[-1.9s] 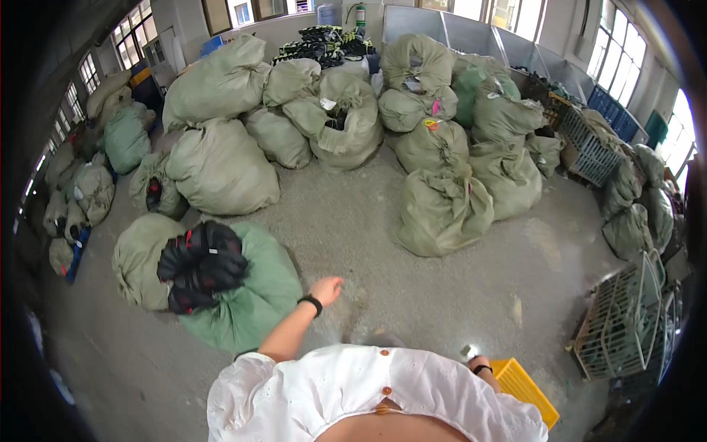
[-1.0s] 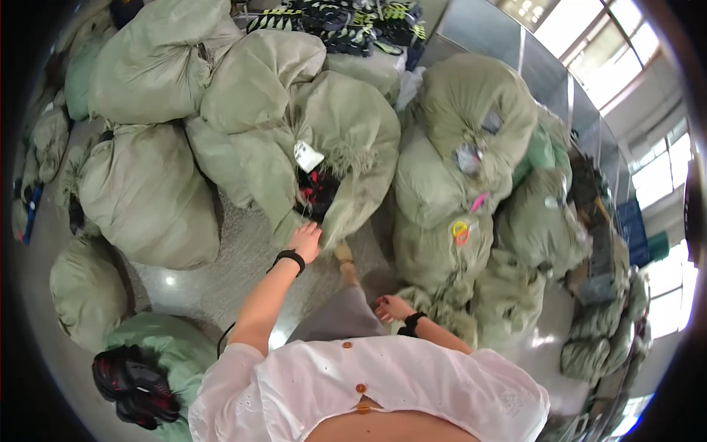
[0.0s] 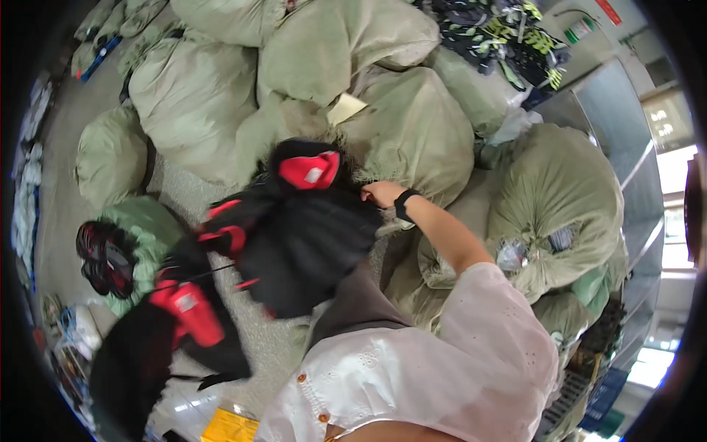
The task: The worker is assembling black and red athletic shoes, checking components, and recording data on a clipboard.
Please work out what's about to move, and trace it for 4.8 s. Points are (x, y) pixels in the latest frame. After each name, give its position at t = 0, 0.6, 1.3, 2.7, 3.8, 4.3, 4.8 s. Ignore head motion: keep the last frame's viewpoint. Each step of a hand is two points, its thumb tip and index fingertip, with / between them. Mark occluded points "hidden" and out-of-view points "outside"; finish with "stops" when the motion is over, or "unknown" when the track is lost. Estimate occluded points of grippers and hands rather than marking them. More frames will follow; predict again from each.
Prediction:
bundle of black and red shoe uppers: (226, 276) (237, 340) outside hidden hidden hidden hidden
bundle of black and red shoe uppers: hidden (332, 187) (237, 193) hidden hidden hidden (80, 393)
left hand: (115, 424)/(111, 423) (229, 413)/(231, 415) outside unknown
right hand: (369, 199)/(364, 198) (323, 165)/(324, 160) (308, 54)/(293, 40) unknown

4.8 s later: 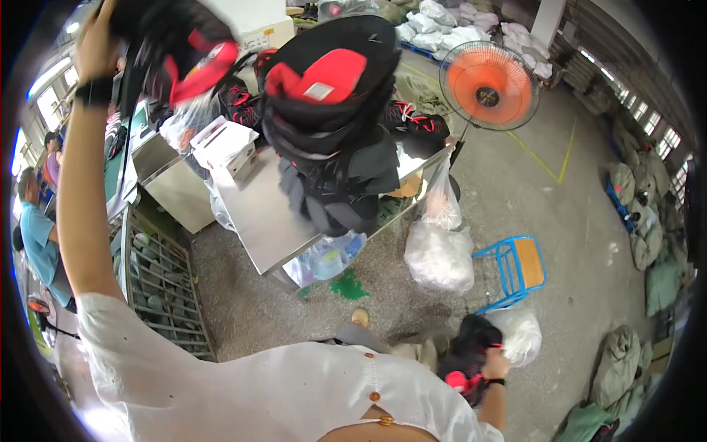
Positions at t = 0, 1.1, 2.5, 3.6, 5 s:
bundle of black and red shoe uppers: hidden (289, 159) (319, 162) (293, 150) (285, 145)
bundle of black and red shoe uppers: (470, 356) (351, 267) hidden hidden hidden
right hand: (491, 362)/(492, 356) (377, 158)/(403, 142) (413, 134)/(411, 127) (362, 138)/(360, 136) (284, 126)/(290, 128)

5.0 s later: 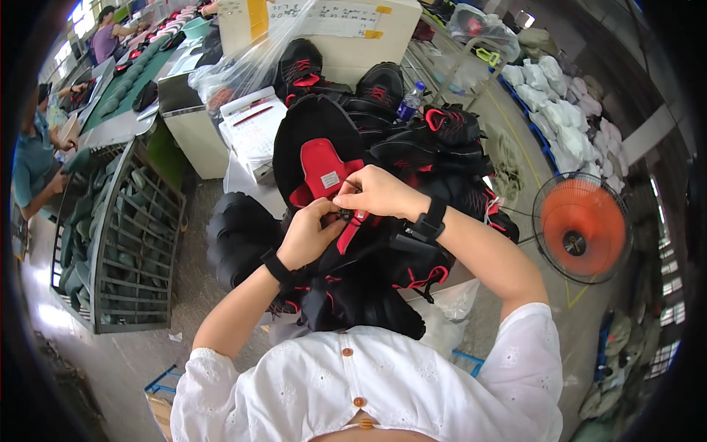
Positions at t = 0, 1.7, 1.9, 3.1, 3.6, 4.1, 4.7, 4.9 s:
bundle of black and red shoe uppers: (326, 227) (204, 279) (134, 259) (123, 66) (159, 33) (185, 70) (186, 78) (177, 68)
small black thread snips: (344, 212) (530, 36) hidden hidden hidden hidden hidden hidden
left hand: (343, 222)/(338, 211) (63, 223)/(68, 216) (33, 232)/(37, 227) unknown
right hand: (337, 202)/(345, 203) (481, 50)/(489, 85) outside unknown

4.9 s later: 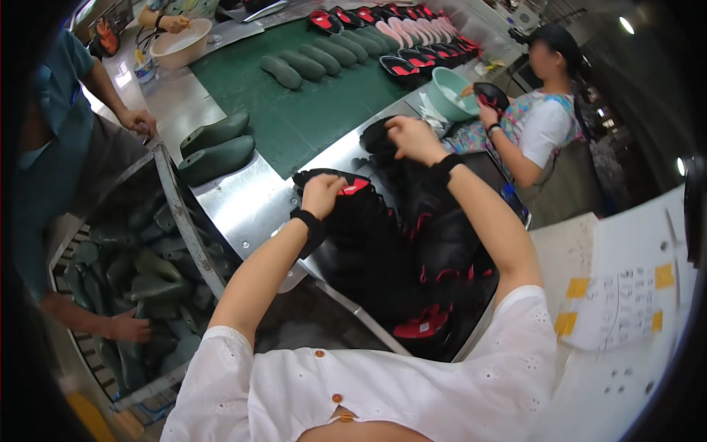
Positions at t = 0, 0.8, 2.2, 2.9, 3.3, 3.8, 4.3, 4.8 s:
bundle of black and red shoe uppers: (398, 227) (427, 261) stops
right hand: (396, 136)/(392, 129) (201, 320)/(209, 315) outside outside outside outside unknown

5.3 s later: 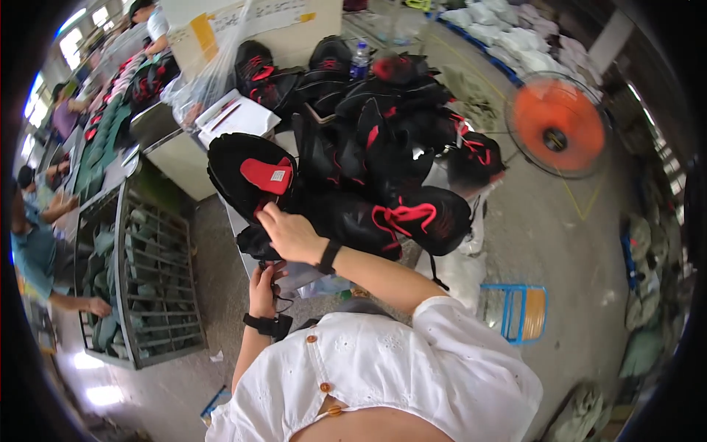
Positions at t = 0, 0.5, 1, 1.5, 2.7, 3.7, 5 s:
bundle of black and red shoe uppers: (348, 182) (343, 191) (353, 199) (356, 197) (351, 181) (337, 186) (322, 185)
small black thread snips: hidden hidden (457, 245) (445, 173) (416, 180) hidden (383, 179)
left hand: (262, 266)/(269, 265) (300, 213)/(294, 191) (331, 254)/(343, 226) (316, 250)/(320, 228) (305, 197)/(305, 189) (280, 167)/(278, 172) (267, 226)/(272, 208)
right hand: (277, 239)/(269, 217) (430, 207)/(435, 201) (436, 257)/(451, 227) (425, 185)/(433, 160) (412, 170)/(410, 166) (380, 173)/(369, 169) (381, 170)/(372, 169)

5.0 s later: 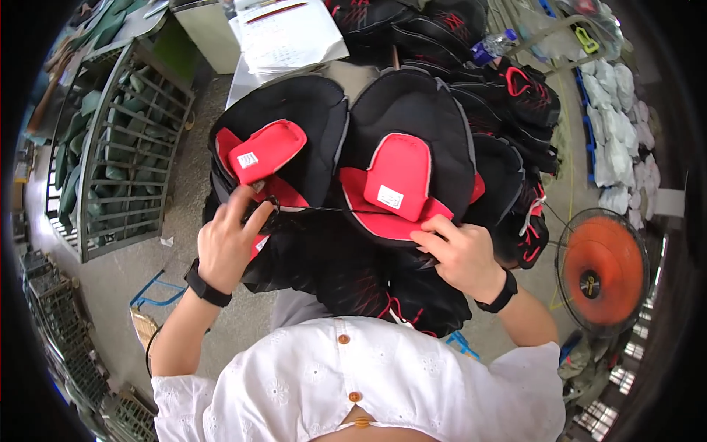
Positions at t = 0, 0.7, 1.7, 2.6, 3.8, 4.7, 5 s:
bundle of black and red shoe uppers: (348, 199) (298, 201) (319, 195) (318, 246) (378, 190) (328, 198) (331, 195)
small black thread snips: (426, 261) hidden (425, 131) (428, 167) (463, 179) (343, 190) (355, 173)
left hand: (248, 228)/(265, 206) (254, 250)/(267, 231) (268, 239)/(262, 212) (313, 201)/(334, 162) (354, 198)/(351, 186) (312, 199)/(309, 185) (335, 191)/(322, 185)
right hand: (433, 245)/(423, 237) (344, 218)/(329, 190) (408, 138)/(411, 142) (412, 179)/(417, 180) (426, 177)/(441, 185) (346, 191)/(347, 179) (362, 170)/(355, 166)

